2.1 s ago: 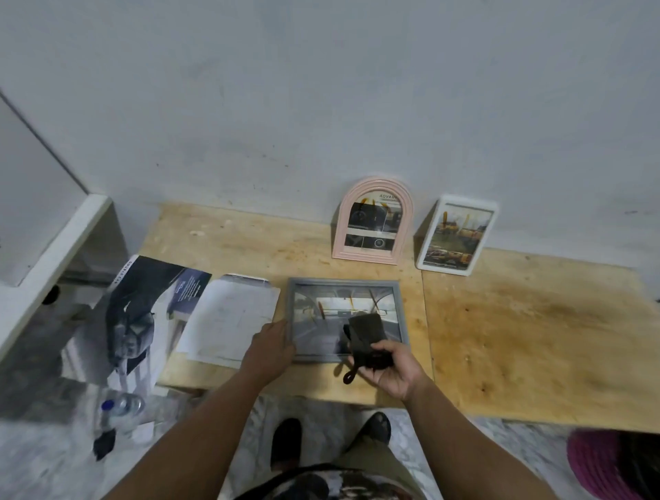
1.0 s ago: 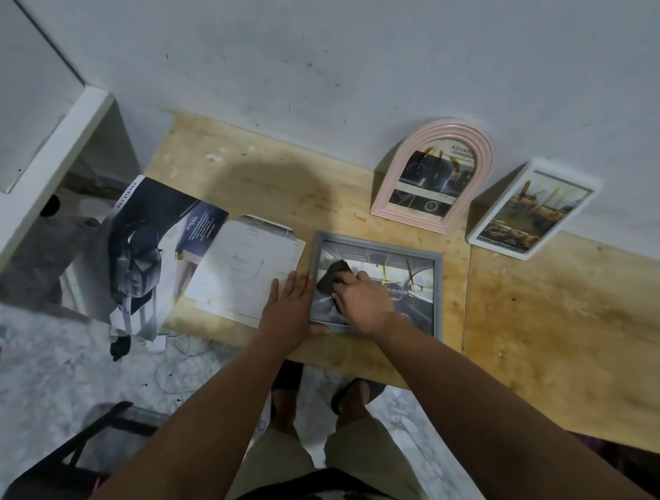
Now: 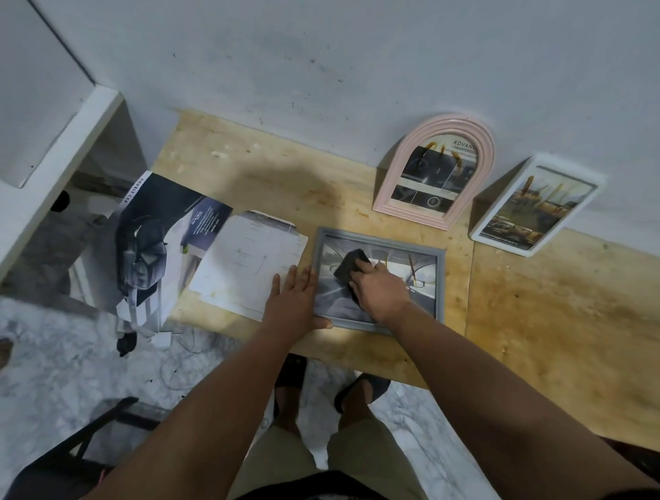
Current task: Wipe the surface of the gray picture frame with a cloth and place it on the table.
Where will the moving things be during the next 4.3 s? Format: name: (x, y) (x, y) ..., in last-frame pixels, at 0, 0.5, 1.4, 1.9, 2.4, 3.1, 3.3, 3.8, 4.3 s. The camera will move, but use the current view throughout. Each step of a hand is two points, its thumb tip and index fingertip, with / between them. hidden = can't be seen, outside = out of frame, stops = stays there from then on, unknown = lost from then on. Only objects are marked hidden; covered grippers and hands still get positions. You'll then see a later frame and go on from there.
dark cloth: (351, 268) (341, 297) (331, 289) (382, 285) (413, 249) (380, 283) (408, 258) (376, 280) (392, 255)
left hand: (334, 321)/(312, 267) (333, 321)/(312, 266) (333, 321)/(313, 267) (333, 321)/(313, 267) (334, 321)/(313, 266) (332, 319)/(315, 266) (334, 321)/(315, 265) (347, 317)/(327, 263) (349, 323)/(329, 266)
right hand: (353, 280)/(353, 278) (350, 305)/(349, 309) (343, 290)/(341, 293) (389, 287)/(373, 277) (417, 252)/(413, 250) (387, 289)/(382, 290) (418, 259)/(413, 255) (377, 291)/(375, 289) (392, 264)/(387, 264)

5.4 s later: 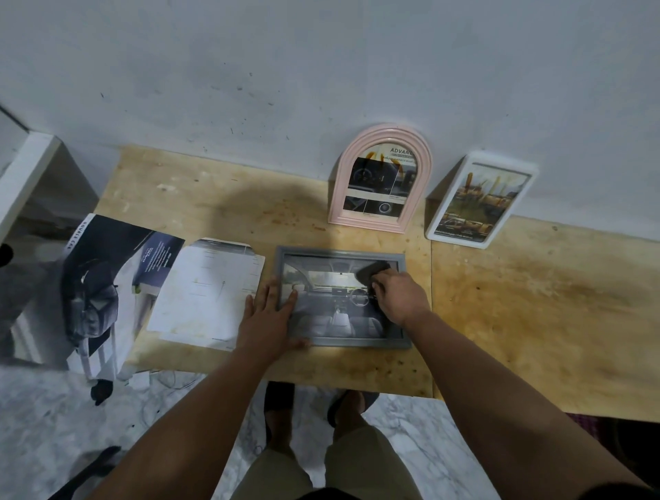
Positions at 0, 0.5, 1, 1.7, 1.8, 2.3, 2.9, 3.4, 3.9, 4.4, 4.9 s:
dark cloth: (372, 275) (378, 281) (371, 281) (391, 263) (388, 265) (335, 277) (373, 279) (381, 264) (366, 286) (375, 322) (380, 282)
left hand: (311, 339)/(293, 285) (311, 338)/(294, 285) (312, 339)/(294, 285) (311, 338)/(293, 285) (310, 338)/(293, 285) (311, 338)/(293, 286) (311, 338)/(293, 285) (311, 338)/(293, 285) (312, 339)/(293, 286) (312, 339)/(295, 286) (311, 340)/(276, 281)
right hand: (377, 281)/(374, 282) (388, 274)/(381, 274) (372, 301)/(370, 297) (402, 267)/(399, 271) (396, 267)/(397, 272) (333, 296)/(332, 286) (375, 291)/(372, 289) (384, 268)/(377, 265) (377, 306)/(370, 296) (384, 313)/(377, 318) (393, 304)/(385, 287)

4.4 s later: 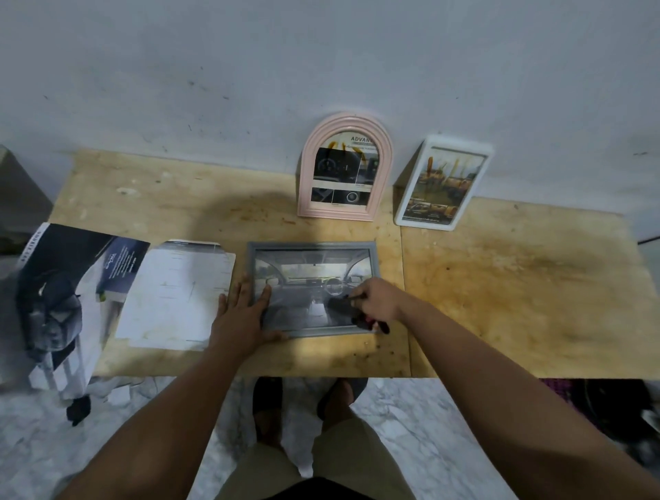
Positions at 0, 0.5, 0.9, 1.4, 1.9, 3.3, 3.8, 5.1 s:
dark cloth: (349, 309) (352, 270) (356, 300) (332, 315) (338, 254) (261, 297) (343, 261) (431, 316)
left hand: (288, 331)/(267, 281) (286, 333)/(247, 277) (286, 332)/(248, 278) (286, 332)/(246, 277) (286, 335)/(247, 282) (269, 332)/(241, 288) stops
right hand: (357, 299)/(350, 305) (366, 290)/(357, 275) (365, 324)/(361, 311) (330, 330)/(329, 322) (349, 257)/(342, 250) (271, 311)/(261, 303) (358, 256)/(347, 250) (430, 318)/(449, 317)

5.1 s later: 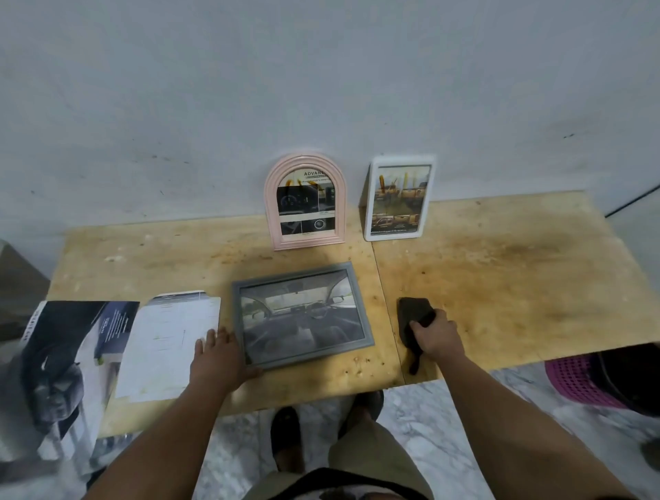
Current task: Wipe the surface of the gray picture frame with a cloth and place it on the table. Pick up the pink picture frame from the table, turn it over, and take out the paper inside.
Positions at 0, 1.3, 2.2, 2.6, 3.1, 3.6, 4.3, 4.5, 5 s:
gray picture frame: (301, 315) (244, 302) (175, 212) stops
pink arched picture frame: (306, 201) (306, 201) (306, 201) (306, 201) (305, 202) (304, 222) (293, 314) (291, 332) (291, 331)
brown arched back panel: hidden hidden hidden hidden hidden hidden (288, 311) (289, 329) (290, 327)
arched car picture cutout: (306, 203) (306, 203) (306, 203) (306, 203) (305, 202) (304, 221) hidden hidden hidden
left hand: (261, 365)/(229, 328) (183, 298)/(178, 298) (124, 218)/(111, 219) (159, 232)/(158, 226) (273, 205)/(256, 197) (267, 208)/(268, 210) (299, 344)/(301, 335) (298, 378)/(302, 361) (292, 370)/(285, 339)
right hand: (411, 323)/(430, 319) (304, 306)/(312, 293) (221, 221)/(246, 205) (240, 240)/(249, 228) (339, 208)/(349, 196) (344, 206)/(340, 217) (348, 284)/(341, 290) (340, 309)/(337, 302) (341, 319)/(342, 318)

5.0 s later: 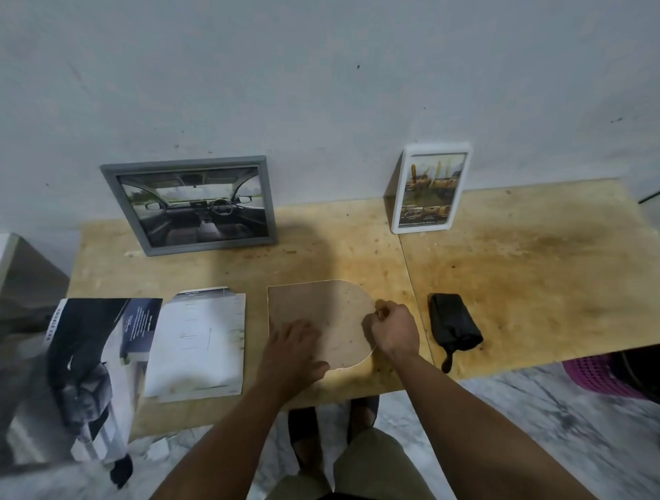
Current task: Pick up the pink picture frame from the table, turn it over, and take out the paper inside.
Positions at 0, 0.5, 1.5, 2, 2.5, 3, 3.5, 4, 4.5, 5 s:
brown arched back panel: (321, 325) (321, 325) (324, 323) (339, 307) (346, 235) stops
arched car picture cutout: hidden hidden hidden (328, 322) (328, 322) (328, 322) (331, 325) (338, 324) (358, 310) (192, 308)
left hand: (325, 370)/(316, 338) (312, 373)/(282, 316) (312, 373)/(279, 311) (317, 378)/(280, 305) (308, 335)/(279, 301) (289, 334)/(273, 312) (300, 345)/(288, 323) (297, 350)/(287, 333) (297, 322)/(283, 316) (123, 326)/(151, 325)
right hand: (374, 317)/(374, 315) (372, 316)/(375, 326) (368, 310)/(377, 317) (386, 291)/(377, 296) (388, 228)/(384, 223) (373, 242)/(376, 238) (365, 314)/(376, 311) (379, 321)/(375, 323) (407, 298)/(403, 304) (233, 265)/(235, 270)

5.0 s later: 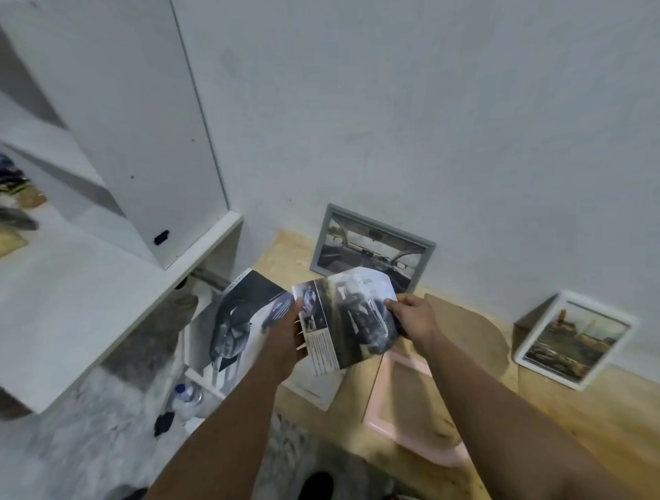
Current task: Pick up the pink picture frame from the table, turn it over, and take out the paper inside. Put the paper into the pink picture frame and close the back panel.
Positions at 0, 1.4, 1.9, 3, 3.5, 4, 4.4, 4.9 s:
arched car picture cutout: (346, 319) (239, 321) (236, 323) stops
white paper sheet: (318, 383) (303, 348) (303, 352) (394, 343) (430, 388) (423, 403) stops
left hand: (306, 304)/(318, 314) (244, 364)/(237, 341) (244, 366)/(237, 343) (369, 338)/(364, 342) (391, 369)/(387, 363) (389, 390)/(382, 357) (395, 378)/(386, 354) (399, 380)/(393, 356)
right hand: (387, 305)/(387, 309) (309, 346)/(327, 315) (310, 349)/(326, 312) (400, 339)/(408, 334) (469, 417)/(470, 418) (460, 425)/(470, 417) (465, 400)/(474, 392) (464, 355)/(504, 367)

